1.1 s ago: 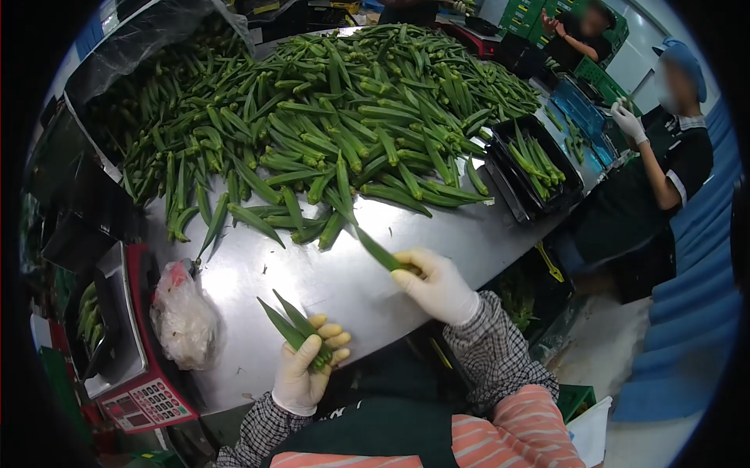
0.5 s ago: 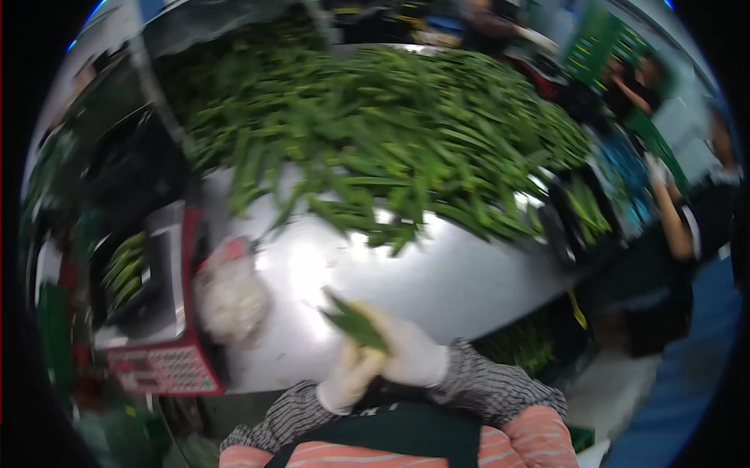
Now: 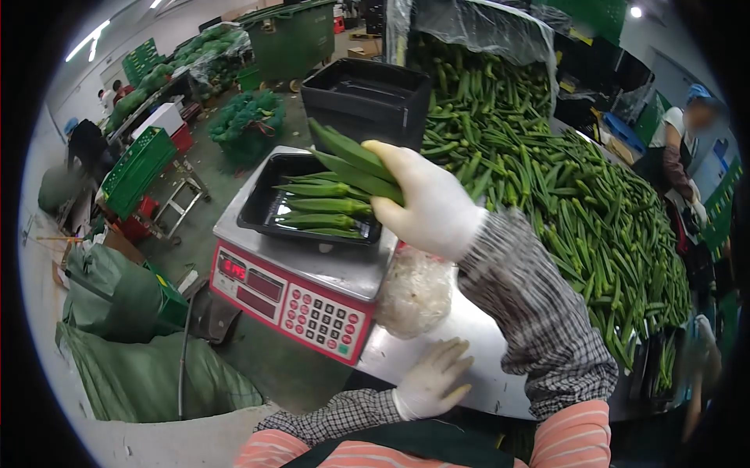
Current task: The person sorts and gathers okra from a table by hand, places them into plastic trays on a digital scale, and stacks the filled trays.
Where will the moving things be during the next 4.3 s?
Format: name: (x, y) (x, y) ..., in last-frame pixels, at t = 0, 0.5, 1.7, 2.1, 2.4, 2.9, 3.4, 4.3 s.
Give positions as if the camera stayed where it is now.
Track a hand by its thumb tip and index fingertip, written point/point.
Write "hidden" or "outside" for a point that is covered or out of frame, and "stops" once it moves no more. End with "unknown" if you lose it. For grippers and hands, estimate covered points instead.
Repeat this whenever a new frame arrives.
bunch of okra pods: (357, 164) (323, 186) hidden hidden hidden hidden hidden hidden
black plastic tray with okra: (311, 201) (311, 201) (341, 208) (645, 311) (697, 384) (672, 383) (678, 385) hidden
empty black plastic tray: (366, 89) (366, 89) (366, 89) (366, 89) (366, 89) (366, 89) (357, 88) (328, 88)
left hand: (465, 387)/(471, 357) (462, 390)/(468, 363) (454, 386)/(465, 369) (442, 381)/(456, 368) (453, 382)/(465, 369) (492, 346)/(510, 329) (406, 89)/(402, 58) (330, 145)/(312, 129)
right hand: (385, 201)/(376, 151) (413, 171)/(416, 159) (417, 222)/(414, 227) (646, 369)/(646, 362) unknown

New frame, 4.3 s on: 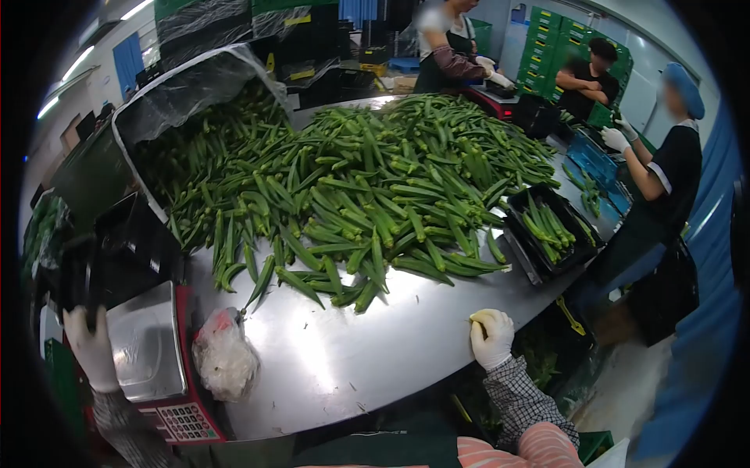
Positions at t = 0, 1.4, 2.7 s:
empty black plastic tray: (77, 276) (127, 339) (127, 339)
left hand: (98, 312)/(86, 310) (327, 410)/(319, 397) (330, 408)/(327, 397)
right hand: (477, 323)/(475, 320) (390, 238)/(392, 221) (594, 275)/(681, 257)

